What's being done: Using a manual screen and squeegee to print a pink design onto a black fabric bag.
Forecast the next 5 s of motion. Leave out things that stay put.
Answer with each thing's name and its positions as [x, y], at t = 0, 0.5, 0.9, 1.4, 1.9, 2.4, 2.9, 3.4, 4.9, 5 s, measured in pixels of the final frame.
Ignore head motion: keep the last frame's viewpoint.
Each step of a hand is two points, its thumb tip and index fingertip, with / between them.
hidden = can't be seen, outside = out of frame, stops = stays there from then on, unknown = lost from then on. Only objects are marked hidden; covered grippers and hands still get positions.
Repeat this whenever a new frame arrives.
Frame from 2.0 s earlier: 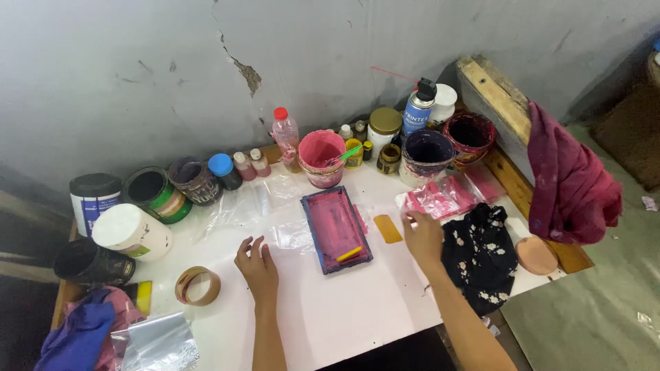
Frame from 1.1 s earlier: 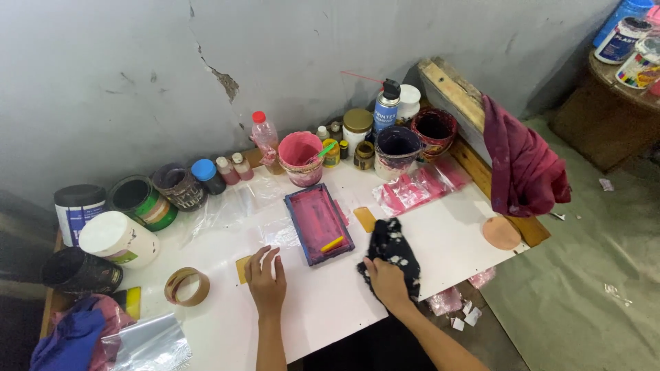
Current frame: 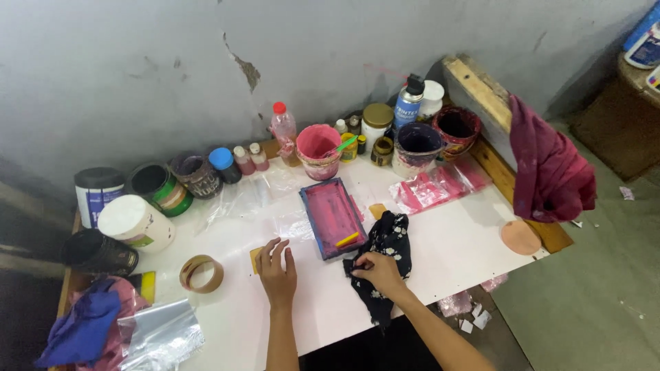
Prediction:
black floral cloth: [387, 253] [378, 270] stops
green-handled ink spatula: [339, 147] [339, 147] [341, 149] [336, 149] [372, 189] [369, 211] [346, 148] [339, 150] stops
yellow squeegee: [348, 239] [348, 239] [348, 239] [348, 239] [348, 239] [348, 239] [348, 239] [348, 239] [325, 189] [324, 192]
left hand: [285, 249]/[287, 242] [301, 251]/[290, 242] [297, 251]/[287, 242] [299, 250]/[290, 241] [298, 249]/[291, 241] [298, 249]/[291, 242] [336, 256]/[305, 225] [328, 250]/[310, 221] [346, 251]/[314, 218] [345, 250]/[313, 219]
right hand: [353, 273]/[356, 266] [358, 185]/[368, 179] [343, 140]/[344, 147] [349, 146]/[349, 143] [403, 189]/[400, 188] [397, 205]/[393, 205] [356, 141]/[360, 142] [347, 224]/[348, 210] [328, 189]/[326, 191] [328, 193]/[326, 195]

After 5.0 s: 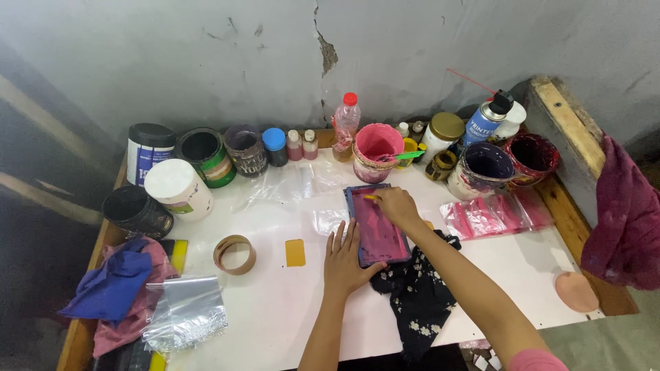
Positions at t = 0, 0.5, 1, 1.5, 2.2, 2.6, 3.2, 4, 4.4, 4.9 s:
yellow squeegee: [371, 197] [377, 221] [383, 218] [368, 221] [374, 222] [376, 246] [371, 206] [378, 197] [376, 200] [372, 212]
right hand: [376, 199]/[373, 200] [381, 228]/[381, 226] [385, 226]/[386, 226] [372, 227]/[372, 226] [379, 225]/[373, 222] [374, 258]/[373, 245] [377, 207]/[365, 206] [386, 203]/[385, 206] [374, 204]/[383, 207] [383, 215]/[380, 214]

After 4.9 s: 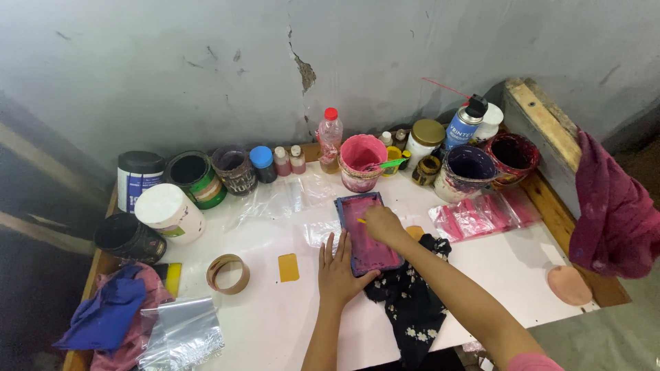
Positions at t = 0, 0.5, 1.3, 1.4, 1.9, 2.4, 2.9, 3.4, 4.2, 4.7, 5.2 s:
yellow squeegee: [363, 221] [360, 226] [359, 235] [361, 241] [353, 203] [356, 219] [365, 257] [357, 205] [363, 251] stops
left hand: [379, 272]/[349, 233] [350, 235]/[340, 219] [346, 233]/[340, 216] stops
right hand: [374, 222]/[371, 222] [365, 229]/[364, 228] [361, 237]/[361, 237] [361, 243]/[361, 244] [356, 204]/[353, 205] [359, 217]/[354, 220] [371, 254]/[368, 257] [362, 204]/[357, 207] [370, 251]/[369, 252] [367, 253]/[368, 263] [365, 253]/[367, 260]

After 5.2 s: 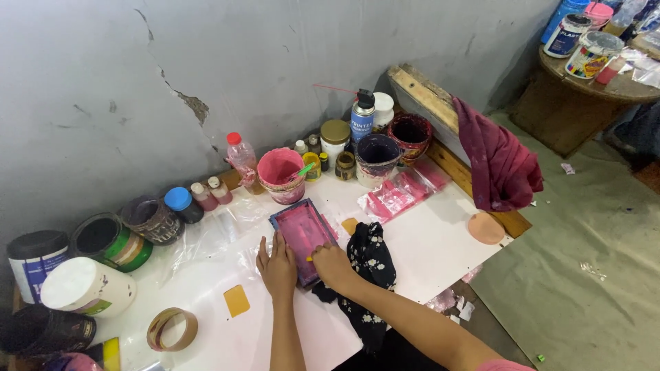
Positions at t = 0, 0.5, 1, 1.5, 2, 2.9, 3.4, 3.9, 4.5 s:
yellow squeegee: [310, 259] [310, 259] [310, 255] [308, 220] [294, 227] [303, 242] stops
right hand: [314, 256]/[318, 263] [316, 257]/[318, 261] [318, 259]/[321, 261] [305, 225]/[309, 226] [295, 230]/[304, 229] [308, 245]/[311, 243] [309, 247]/[311, 246] stops

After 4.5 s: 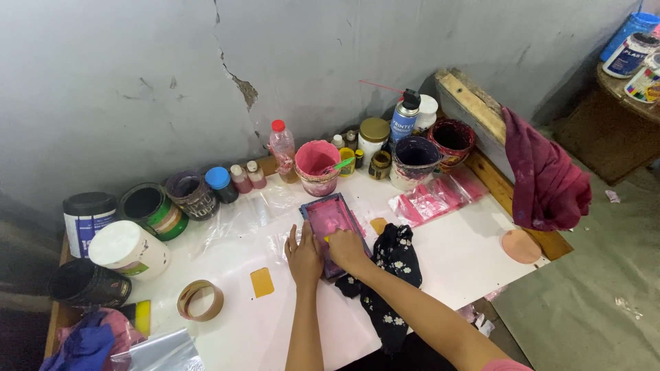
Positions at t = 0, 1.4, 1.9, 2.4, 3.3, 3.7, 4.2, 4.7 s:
yellow squeegee: [327, 239] [326, 238] [331, 217] [324, 219] [338, 252] stops
left hand: [314, 238]/[308, 222] [314, 238]/[308, 223] [314, 237]/[307, 222] [315, 237]/[309, 222] [315, 237]/[309, 224] [341, 256]/[320, 233] [357, 272]/[319, 240] [355, 271]/[316, 241]
right hand: [333, 244]/[335, 244] [332, 244]/[335, 245] [328, 221]/[339, 222] [327, 219]/[321, 217] [342, 251]/[337, 255] [343, 252]/[342, 259] [347, 263]/[345, 260] [335, 266]/[331, 253]

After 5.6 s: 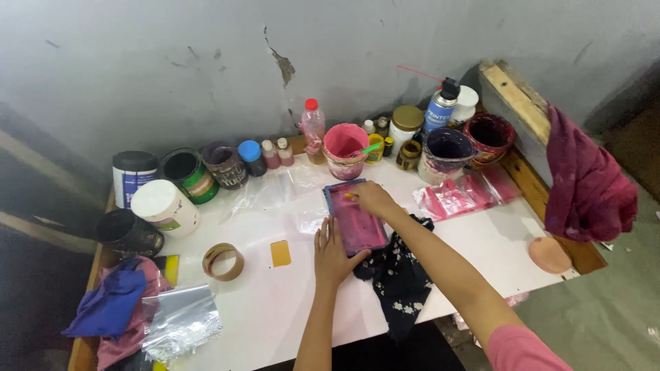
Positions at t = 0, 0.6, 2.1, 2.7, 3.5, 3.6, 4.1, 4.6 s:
yellow squeegee: [351, 196] [355, 225] [359, 210] [348, 211] stops
right hand: [347, 199]/[347, 200] [357, 226]/[354, 227] [358, 216]/[363, 218] [350, 215]/[354, 216] stops

